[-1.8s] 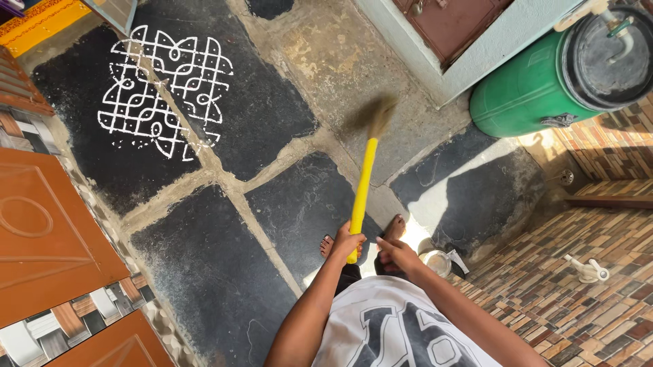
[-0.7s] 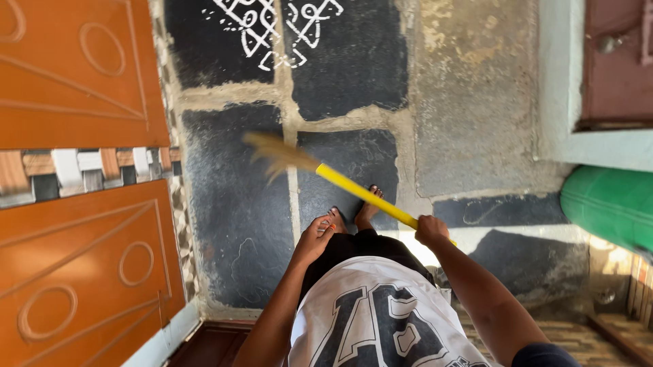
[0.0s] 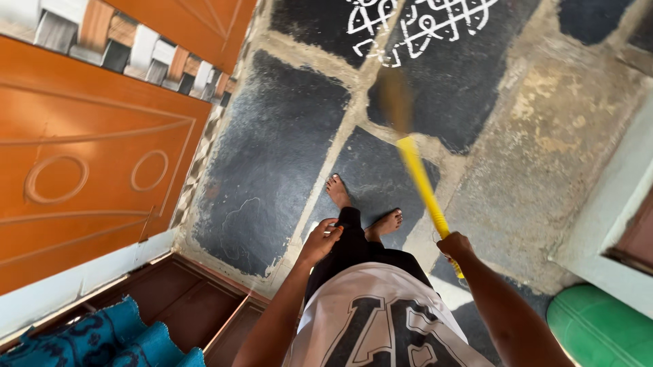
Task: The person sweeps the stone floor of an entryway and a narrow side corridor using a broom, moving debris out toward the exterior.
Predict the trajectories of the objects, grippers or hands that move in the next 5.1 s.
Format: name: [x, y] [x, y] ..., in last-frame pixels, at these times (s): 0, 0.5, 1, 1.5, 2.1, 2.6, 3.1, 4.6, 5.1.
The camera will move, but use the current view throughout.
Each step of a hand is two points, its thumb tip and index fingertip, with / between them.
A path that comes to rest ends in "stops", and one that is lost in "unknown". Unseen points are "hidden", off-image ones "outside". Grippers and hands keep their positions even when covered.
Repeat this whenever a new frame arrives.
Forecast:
grass broom with yellow handle: [416, 168] [330, 221] [419, 125] [334, 251] [441, 109] [351, 177] [379, 67] [425, 45] [379, 65]
left hand: [341, 230]/[336, 221] [327, 236]/[323, 228] [330, 234]/[325, 227] [343, 226]/[339, 220] [326, 241]/[321, 237] [324, 218]/[321, 213] [311, 211]/[307, 207] [287, 138]/[286, 135] [287, 127]/[284, 125]
right hand: [439, 242]/[444, 246] [423, 224]/[421, 219] [444, 208]/[458, 210] [393, 229]/[392, 224] [416, 183]/[420, 188] [439, 178]/[438, 172] [411, 129]/[422, 127] [430, 138]/[440, 138] [431, 142]/[441, 140]

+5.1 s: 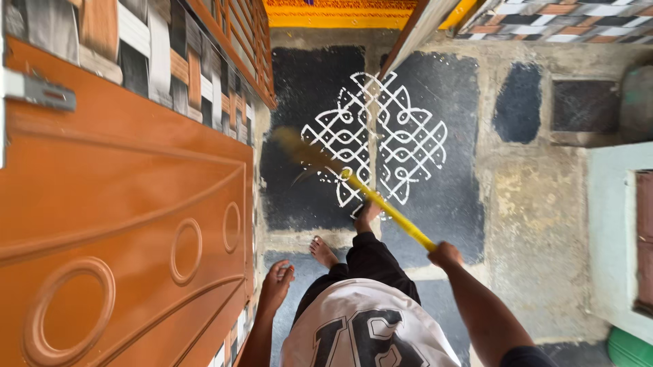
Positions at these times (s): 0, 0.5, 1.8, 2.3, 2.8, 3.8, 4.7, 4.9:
grass broom with yellow handle: [362, 188] [415, 137] [338, 177] [331, 108] [358, 103] [390, 53] [379, 29] [416, 54]
metal-framed mesh screen door: [420, 25] [420, 25] [420, 25] [420, 25] [420, 25] outside outside outside
left hand: [294, 266]/[288, 260] [295, 240]/[291, 234] [280, 226]/[276, 225] [281, 223]/[277, 221] [294, 165]/[289, 164] outside outside outside
right hand: [425, 252]/[433, 247] [428, 212]/[437, 214] [439, 184]/[435, 179] [358, 190]/[362, 191] [383, 181]/[388, 183] [389, 132]/[392, 136] [367, 103]/[372, 105] [373, 110]/[380, 114]

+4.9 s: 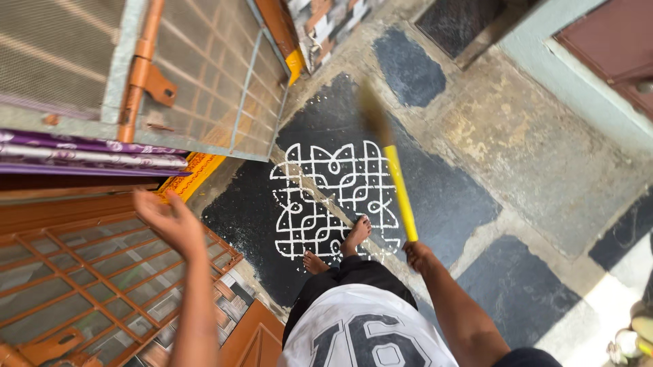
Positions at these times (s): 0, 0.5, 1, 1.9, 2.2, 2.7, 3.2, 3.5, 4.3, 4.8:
grass broom with yellow handle: [394, 165] [445, 144] [337, 162] [359, 111] [418, 139] [401, 108] [378, 108] [467, 175] [513, 243] [552, 344]
left hand: [174, 189]/[140, 187] [374, 212]/[358, 200] [345, 212]/[337, 198] [355, 171]/[346, 153] [397, 191]/[396, 183] [369, 162]/[361, 154] [366, 177]/[356, 153] [424, 224]/[429, 198] [391, 188]/[383, 186] [392, 181]/[387, 176]
right hand: [398, 243]/[408, 244] [384, 229]/[381, 230] [456, 263]/[460, 262] [450, 288]/[447, 290] [436, 299]/[434, 303] [452, 308]/[449, 312] [448, 311]/[444, 317] [474, 288]/[469, 291] [470, 296]/[481, 311] [509, 348]/[508, 364]

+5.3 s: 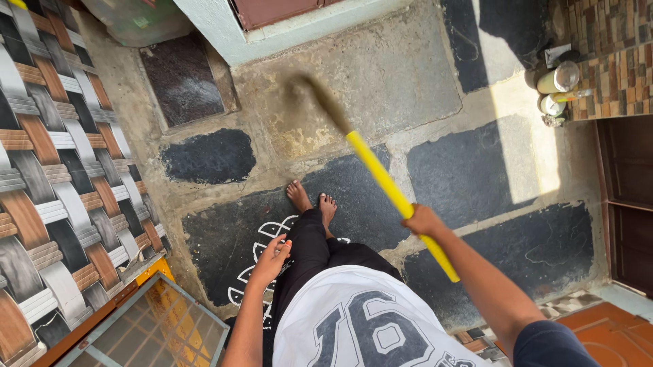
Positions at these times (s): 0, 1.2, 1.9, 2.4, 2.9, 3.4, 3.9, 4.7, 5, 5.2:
grass broom with yellow handle: [369, 160] [369, 148] [520, 79] [444, 108] [462, 70] [538, 72] [328, 184] [279, 207] [220, 115] [167, 50]
left hand: [289, 244]/[285, 236] [300, 186]/[297, 181] [340, 191]/[333, 187] [369, 193]/[361, 189] [362, 211]/[353, 206] [370, 224]/[361, 220] [343, 244]/[336, 241] [309, 304]/[308, 297] [310, 293]/[309, 286] [317, 289]/[318, 285]
right hand: [403, 221]/[410, 216] [420, 206]/[419, 181] [510, 117]/[508, 135] [489, 181]/[492, 175] [467, 131]/[469, 132] [518, 137]/[521, 140] [418, 167]/[401, 159] [353, 158]/[341, 152] [296, 118]/[298, 108] [256, 82]/[264, 75]

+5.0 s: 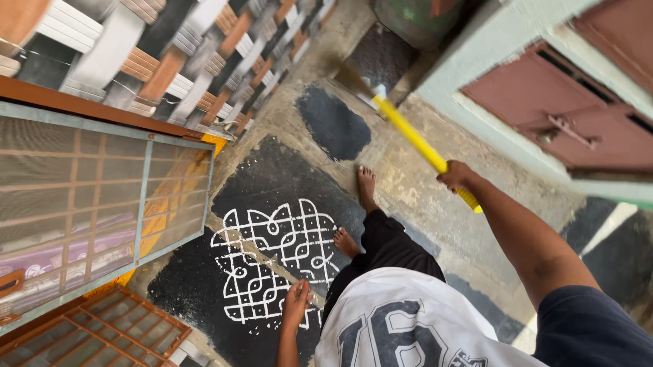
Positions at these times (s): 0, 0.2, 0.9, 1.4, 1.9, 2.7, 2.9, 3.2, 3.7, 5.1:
grass broom with yellow handle: [400, 122] [428, 63] [383, 109] [345, 170] [408, 63] [420, 95] [380, 126] [375, 112] [367, 77] [371, 73]
left hand: [308, 280]/[307, 276] [315, 285]/[313, 282] [320, 280]/[316, 277] [324, 286]/[323, 284] [322, 247]/[318, 245] [277, 183]/[274, 181] [262, 178]/[260, 178] [253, 181]/[253, 179] [233, 189]/[234, 187] [254, 150]/[253, 150]
right hand: [437, 179]/[443, 176] [445, 134]/[453, 136] [483, 152]/[477, 140] [424, 192]/[418, 182] [429, 135]/[435, 135] [406, 155]/[410, 161] [376, 171]/[383, 175] [347, 137]/[349, 144] [345, 119]/[349, 123] [346, 151]/[344, 151]

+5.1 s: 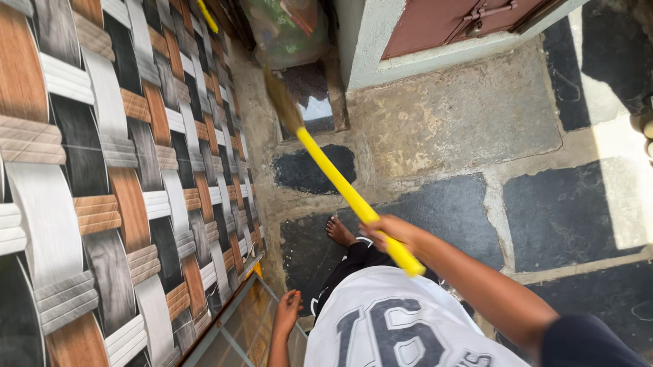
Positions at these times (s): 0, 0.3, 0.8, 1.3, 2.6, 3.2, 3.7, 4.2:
grass broom with yellow handle: [321, 160] [389, 210] [463, 162] [425, 201] [560, 141] [456, 156] [615, 93] [597, 113]
left hand: [303, 287]/[299, 283] [313, 264]/[309, 261] [307, 252]/[307, 249] [307, 233]/[306, 230] [389, 208]/[381, 206] [415, 206]/[404, 205] [425, 177]/[415, 177] [419, 173]/[411, 174]
right hand: [368, 231]/[366, 231] [425, 252]/[428, 252] [459, 234]/[462, 234] [471, 261]/[472, 242] [544, 203]/[553, 185] [483, 213]/[478, 197] [603, 170]/[611, 153] [576, 154]/[579, 150]

